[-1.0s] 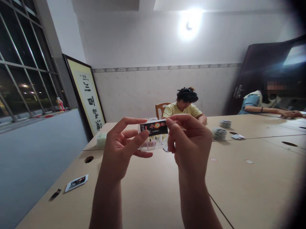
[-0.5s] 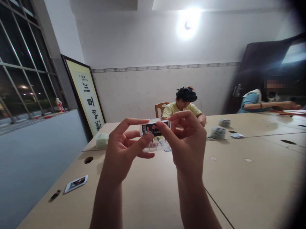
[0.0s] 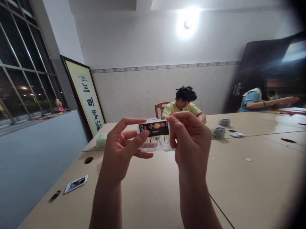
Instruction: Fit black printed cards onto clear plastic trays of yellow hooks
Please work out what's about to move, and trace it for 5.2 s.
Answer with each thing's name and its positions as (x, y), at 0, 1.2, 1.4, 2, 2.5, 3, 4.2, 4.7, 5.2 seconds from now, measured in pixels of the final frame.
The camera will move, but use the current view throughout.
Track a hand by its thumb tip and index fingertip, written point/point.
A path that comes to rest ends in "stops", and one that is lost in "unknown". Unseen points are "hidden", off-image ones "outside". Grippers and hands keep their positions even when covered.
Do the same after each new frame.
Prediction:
clear hook tray with black printed card: (154, 135) (150, 134) (148, 134) (148, 133) (146, 131) (145, 133) (141, 130) (139, 144) (139, 146)
left hand: (151, 131)/(145, 123) (150, 125)/(141, 122) (152, 126)/(141, 122) (145, 128)/(140, 118) (139, 128)/(138, 117) (138, 121)/(136, 122) (135, 123)/(133, 114) (140, 133)/(140, 123) (143, 136)/(141, 127)
right hand: (170, 116)/(168, 123) (152, 122)/(163, 122) (149, 122)/(161, 122) (153, 126)/(162, 119) (156, 129)/(159, 118) (148, 124)/(156, 121) (147, 139)/(149, 118) (146, 153)/(134, 128) (146, 154)/(137, 133)

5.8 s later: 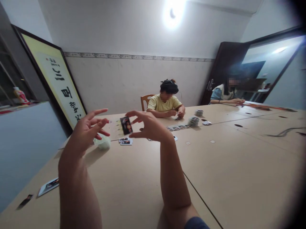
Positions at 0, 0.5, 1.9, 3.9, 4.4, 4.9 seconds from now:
clear hook tray with black printed card: (122, 127) (161, 122) hidden hidden hidden hidden
clear plastic tray of yellow hooks: hidden hidden (92, 141) (132, 161) stops
black printed card with white backing: hidden hidden hidden (119, 126) (105, 134) (122, 141)
left hand: (112, 118)/(108, 112) (109, 116)/(107, 113) outside outside (98, 127)/(91, 142) (118, 135)/(112, 140)
right hand: (129, 135)/(126, 117) (161, 118)/(165, 117) (97, 147)/(95, 138) (120, 127)/(120, 126) (120, 134)/(115, 144) (143, 129)/(147, 136)

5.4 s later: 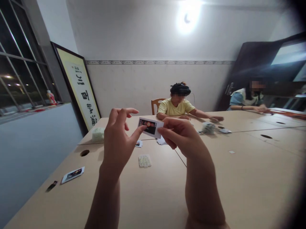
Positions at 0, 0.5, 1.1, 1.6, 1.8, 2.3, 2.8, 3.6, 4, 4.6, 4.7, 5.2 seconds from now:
black printed card with white backing: (150, 127) (153, 118) (152, 122) (153, 122) (154, 122) (155, 125) (155, 126) (154, 128) (158, 129) (162, 123) stops
left hand: (143, 125)/(138, 114) (152, 127)/(152, 122) (150, 128)/(152, 123) (150, 128)/(153, 138) (150, 129)/(154, 139) (152, 131)/(156, 138) (153, 131)/(154, 142) (151, 133)/(154, 145) (151, 135)/(156, 145) (157, 131)/(160, 129) (157, 131)/(161, 129) (157, 132)/(164, 132)
right hand: (156, 128)/(165, 136) (158, 122)/(157, 126) (149, 127)/(152, 129) (151, 125)/(154, 130) (153, 126)/(155, 130) (154, 129)/(156, 133) (155, 129)/(157, 135) (153, 131)/(156, 135) (157, 133)/(161, 138) (156, 132)/(163, 129) stops

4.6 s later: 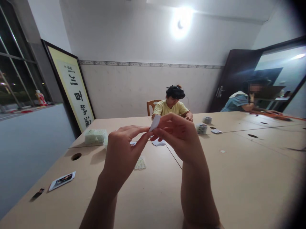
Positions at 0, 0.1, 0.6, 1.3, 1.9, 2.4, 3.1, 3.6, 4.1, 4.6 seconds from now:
black printed card with white backing: (155, 123) (155, 124) (154, 124) (155, 128) (153, 129) (150, 125) (148, 124) (150, 125) (150, 126) (146, 127)
left hand: (150, 132)/(154, 129) (151, 132)/(155, 130) (151, 133)/(157, 133) (150, 134)/(157, 137) (145, 129)/(149, 128) (148, 131)/(147, 132) (147, 131)/(147, 131) (144, 131)/(149, 133) (144, 131)/(148, 134) (142, 131)/(144, 134)
right hand: (149, 133)/(157, 129) (149, 134)/(157, 129) (150, 132)/(156, 131) (150, 138)/(157, 136) (152, 140)/(158, 138) (149, 136)/(152, 133) (148, 137)/(152, 130) (149, 136)/(149, 130) (149, 134)/(149, 129) (151, 134)/(150, 128)

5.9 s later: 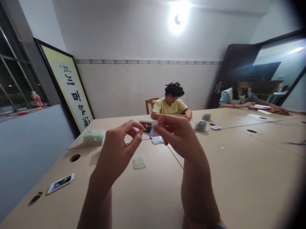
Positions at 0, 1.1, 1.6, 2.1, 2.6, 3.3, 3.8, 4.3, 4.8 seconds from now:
left hand: (142, 131)/(146, 134) (144, 132)/(145, 138) (143, 132)/(144, 137) (144, 130)/(144, 135) (143, 130)/(145, 134) (141, 127)/(142, 130) (142, 126)/(129, 112) (139, 125)/(131, 118) (143, 127)/(139, 131)
right hand: (151, 126)/(160, 135) (150, 127)/(152, 129) (146, 136)/(149, 130) (147, 128)/(156, 129) (148, 127)/(150, 127) (149, 127)/(147, 123) (149, 123)/(149, 121) (149, 122)/(148, 120) (148, 125)/(146, 123)

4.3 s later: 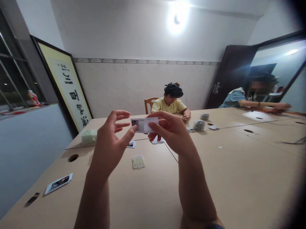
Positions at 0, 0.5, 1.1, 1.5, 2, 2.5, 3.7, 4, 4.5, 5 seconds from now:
black printed card with white backing: (144, 125) (144, 126) (143, 126) (144, 126) (144, 125) (142, 126) (141, 128) (140, 128) stops
left hand: (136, 125)/(129, 117) (140, 127)/(136, 131) (138, 129)/(132, 132) (134, 128)/(128, 131) (133, 129)/(127, 131) (131, 128)/(126, 130) (129, 130)/(126, 130) (128, 131)/(128, 129) (128, 131)/(128, 131) (125, 131)/(124, 129)
right hand: (147, 122)/(146, 120) (145, 125)/(144, 123) (146, 124)/(145, 122) (147, 124)/(147, 122) (149, 124)/(148, 122) (146, 125)/(146, 121) stops

